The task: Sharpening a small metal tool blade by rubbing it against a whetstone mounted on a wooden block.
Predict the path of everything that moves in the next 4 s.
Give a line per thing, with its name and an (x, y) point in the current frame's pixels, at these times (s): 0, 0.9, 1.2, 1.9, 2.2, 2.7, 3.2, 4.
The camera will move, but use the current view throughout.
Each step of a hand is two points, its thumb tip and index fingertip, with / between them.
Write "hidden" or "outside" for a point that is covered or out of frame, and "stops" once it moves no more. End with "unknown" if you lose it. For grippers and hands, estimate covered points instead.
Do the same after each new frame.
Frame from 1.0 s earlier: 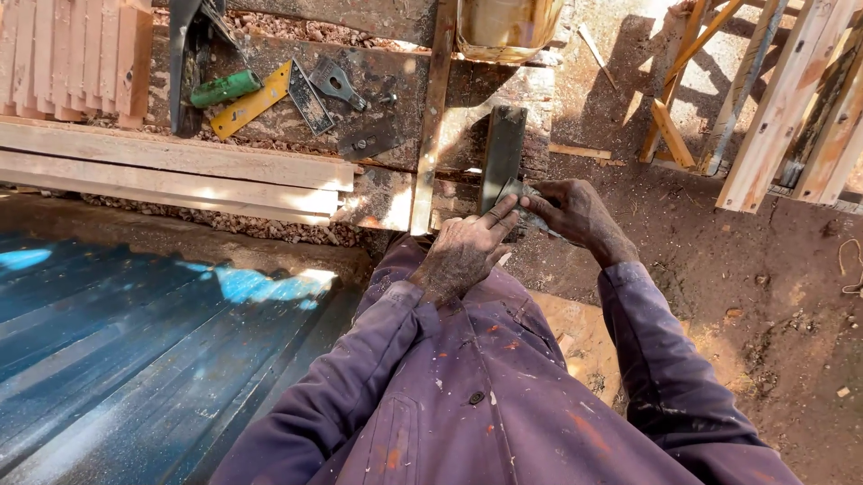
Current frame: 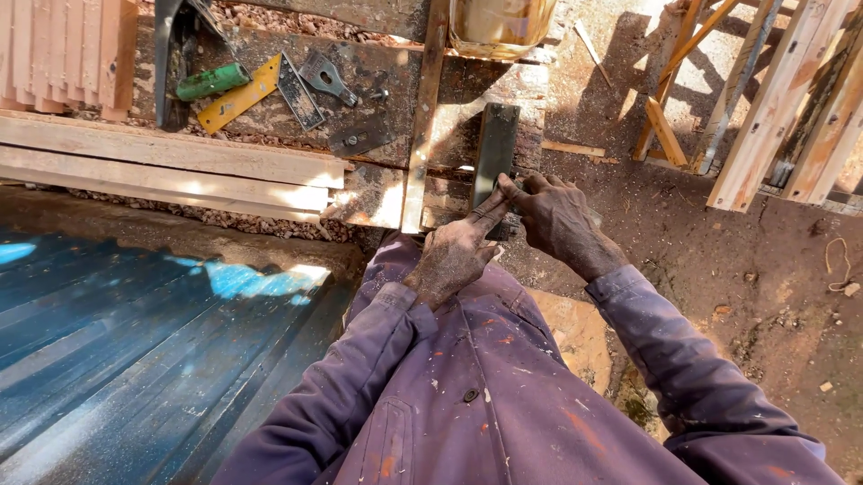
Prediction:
flat metal plane blade: (512, 199) (505, 198) (507, 201) (516, 168) (514, 184) (513, 171) (517, 151) (522, 226)
left hand: (501, 243)/(506, 206) (488, 238)/(497, 203) (482, 252)/(496, 206) (498, 227)/(511, 168) (498, 242)/(507, 190) (509, 238)/(507, 180) (514, 209)/(519, 148) (493, 249)/(500, 214)
right hand: (525, 221)/(498, 183) (520, 210)/(511, 181) (525, 208)/(514, 178) (530, 175)/(525, 158) (529, 196)/(521, 176) (523, 188)/(517, 169) (540, 169)/(530, 153) (521, 217)/(533, 238)

